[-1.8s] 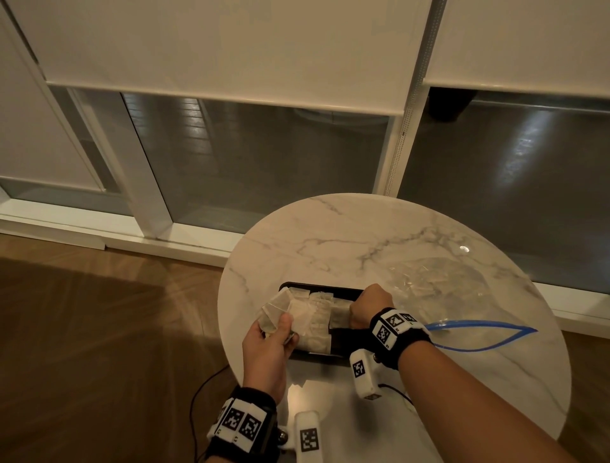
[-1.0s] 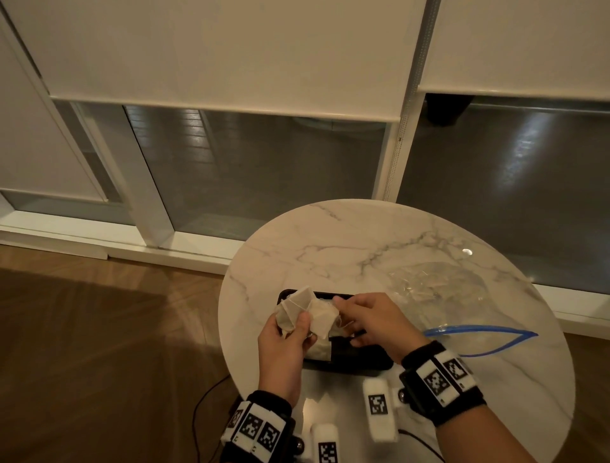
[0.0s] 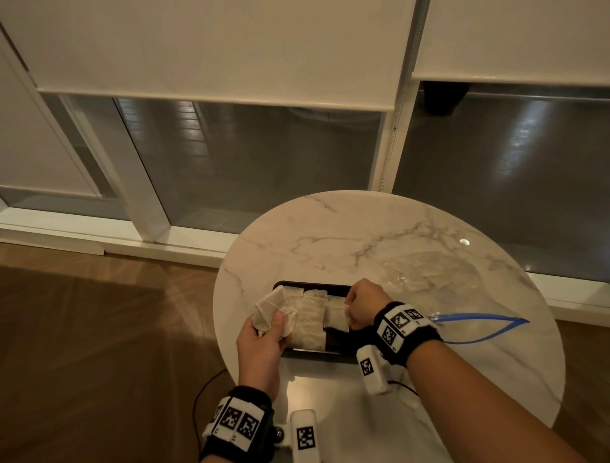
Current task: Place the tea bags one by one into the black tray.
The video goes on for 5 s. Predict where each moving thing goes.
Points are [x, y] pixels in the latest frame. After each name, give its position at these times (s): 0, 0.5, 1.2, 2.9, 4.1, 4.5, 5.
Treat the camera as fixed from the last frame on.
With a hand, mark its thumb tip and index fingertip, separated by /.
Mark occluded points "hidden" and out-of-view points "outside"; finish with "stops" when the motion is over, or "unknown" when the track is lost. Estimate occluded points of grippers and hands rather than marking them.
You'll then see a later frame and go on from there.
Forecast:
right hand: [347, 319]/[346, 310] [341, 315]/[346, 311] [339, 315]/[347, 311] [335, 300]/[330, 306] [336, 305]/[335, 304] [337, 307]/[336, 298] [340, 302]/[339, 299]

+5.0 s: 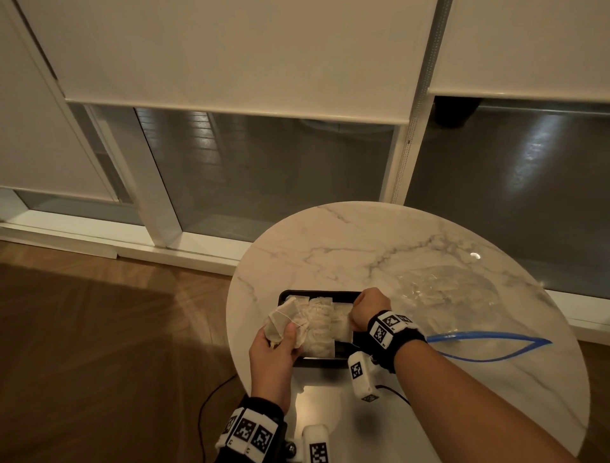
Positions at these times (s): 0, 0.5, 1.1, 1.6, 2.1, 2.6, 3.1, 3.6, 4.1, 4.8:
bunch of white tea bags: [287, 320] [285, 320] [286, 320] [286, 319] [287, 319] [310, 313] [320, 316] [287, 315] stops
white tea bag: hidden hidden hidden hidden hidden hidden [344, 306] [357, 319] [341, 323] [337, 319]
left hand: [291, 324]/[288, 313] [290, 325]/[287, 313] [291, 323]/[287, 312] [292, 323]/[288, 312] [291, 323]/[288, 311] [316, 318]/[319, 306] [322, 320]/[325, 308] [291, 320]/[292, 310] stops
right hand: [354, 314]/[352, 311] [353, 315]/[353, 310] [344, 330]/[344, 335] [339, 328]/[342, 334] [335, 327]/[336, 333] [327, 308]/[322, 312] [350, 308]/[345, 310] [367, 312]/[361, 315] [354, 321]/[349, 318] [344, 322]/[331, 321]

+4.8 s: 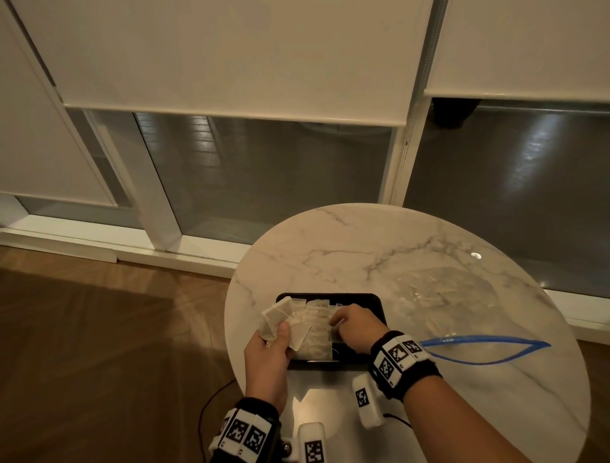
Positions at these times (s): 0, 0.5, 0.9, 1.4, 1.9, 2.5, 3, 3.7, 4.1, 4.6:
bunch of white tea bags: [283, 321] [308, 316] [314, 316] [295, 325] [290, 328] [289, 328] [289, 326] [290, 327] [312, 325] [339, 339]
white tea bag: hidden [332, 331] [343, 329] [363, 323] [345, 331] [340, 340] [340, 339] [336, 339] hidden hidden
left hand: [285, 324]/[285, 315] [315, 323]/[318, 312] [321, 322]/[324, 310] [301, 333]/[306, 326] [295, 334]/[300, 327] [295, 334]/[301, 327] [295, 333]/[300, 325] [295, 334]/[300, 328] [315, 334]/[324, 331] [345, 336]/[360, 329]
right hand: [342, 326]/[329, 325] [326, 330]/[327, 334] [349, 327]/[348, 324] [370, 321]/[367, 320] [352, 332]/[345, 322] [344, 337]/[342, 329] [350, 324]/[344, 317] [338, 343]/[329, 341] [339, 325]/[335, 320] [359, 333]/[356, 328]

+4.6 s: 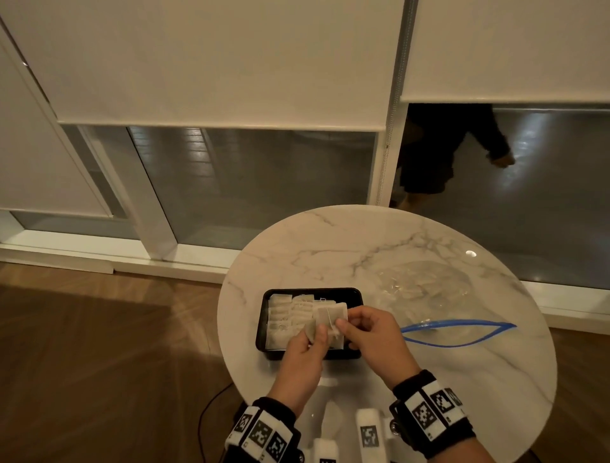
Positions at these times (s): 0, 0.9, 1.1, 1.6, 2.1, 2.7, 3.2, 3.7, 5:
bunch of white tea bags: [319, 327] [292, 331] [287, 336] [287, 337] [288, 336] [288, 337] [309, 336] [346, 348] [373, 360]
white tea bag: [333, 318] [345, 314] [334, 321] [326, 334] [324, 335] [319, 336] [323, 334] [328, 332] [328, 332]
white tea bag: hidden hidden hidden hidden hidden hidden hidden [374, 347] [422, 345]
left hand: [325, 324]/[338, 317] [288, 327]/[301, 327] [283, 332]/[295, 333] [282, 332]/[295, 333] [282, 332]/[294, 332] [283, 333]/[295, 332] [307, 331]/[317, 330] [342, 348]/[347, 346] [368, 357]/[373, 351]
right hand: [338, 321]/[335, 316] [355, 312]/[348, 306] [342, 313]/[336, 308] [335, 323]/[328, 321] [341, 321]/[328, 319] [331, 335]/[322, 344] [323, 339]/[317, 335] [387, 327]/[384, 327] [417, 349]/[419, 344]

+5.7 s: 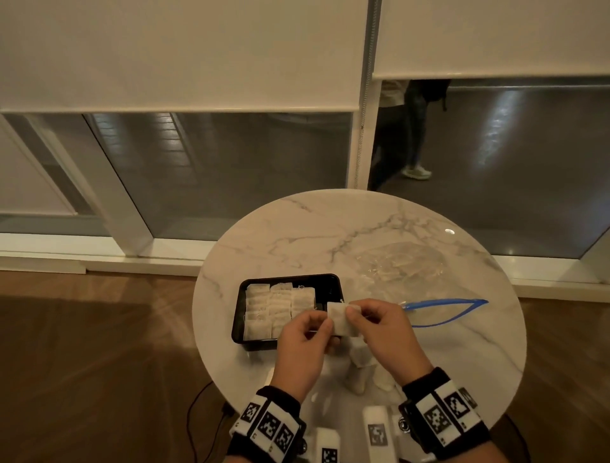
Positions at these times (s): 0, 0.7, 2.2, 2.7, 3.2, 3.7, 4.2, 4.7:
white tea bag: [341, 319] [308, 322] [298, 323] stops
left hand: [328, 322]/[333, 318] [289, 334]/[289, 343] [318, 331]/[313, 343] [320, 330]/[312, 337] [322, 351]/[316, 334] [317, 349]/[317, 335] [317, 351]/[317, 332] [319, 346]/[315, 331]
right hand: [347, 307]/[341, 308] [318, 311]/[313, 313] [342, 319]/[337, 306] [326, 293]/[320, 289] [302, 288]/[309, 296] [306, 295]/[307, 301] [306, 296]/[305, 303] [304, 296]/[304, 293]

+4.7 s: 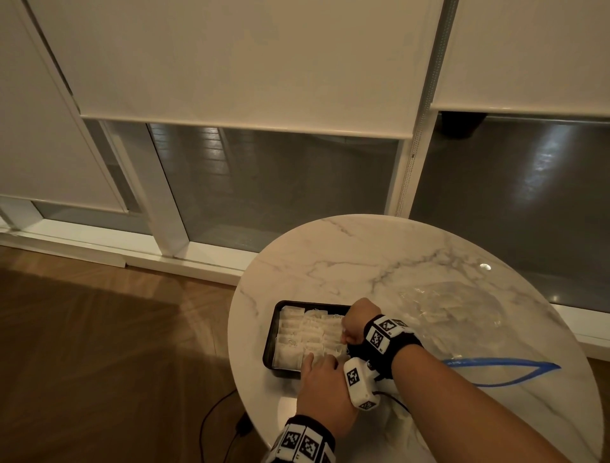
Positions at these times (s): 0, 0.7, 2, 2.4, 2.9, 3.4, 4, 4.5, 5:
clear zip bag with blue seal: [462, 330] [462, 330] [462, 330] [462, 330] [466, 329] [461, 329] [474, 332] [447, 325] [441, 324]
left hand: [360, 388]/[354, 368] [356, 376]/[349, 371] [315, 363]/[317, 367] [315, 365]/[317, 368] [440, 373]/[432, 371] [439, 356]/[445, 329] [436, 370]/[476, 331] [447, 395]/[468, 337] [446, 403]/[453, 329]
right hand: [344, 327]/[344, 324] [352, 328]/[354, 324] [341, 352]/[344, 344] [333, 353]/[342, 338] [466, 367]/[458, 372] [463, 391]/[445, 384] [449, 337]/[448, 346] [446, 340]/[449, 341] [436, 342]/[430, 339]

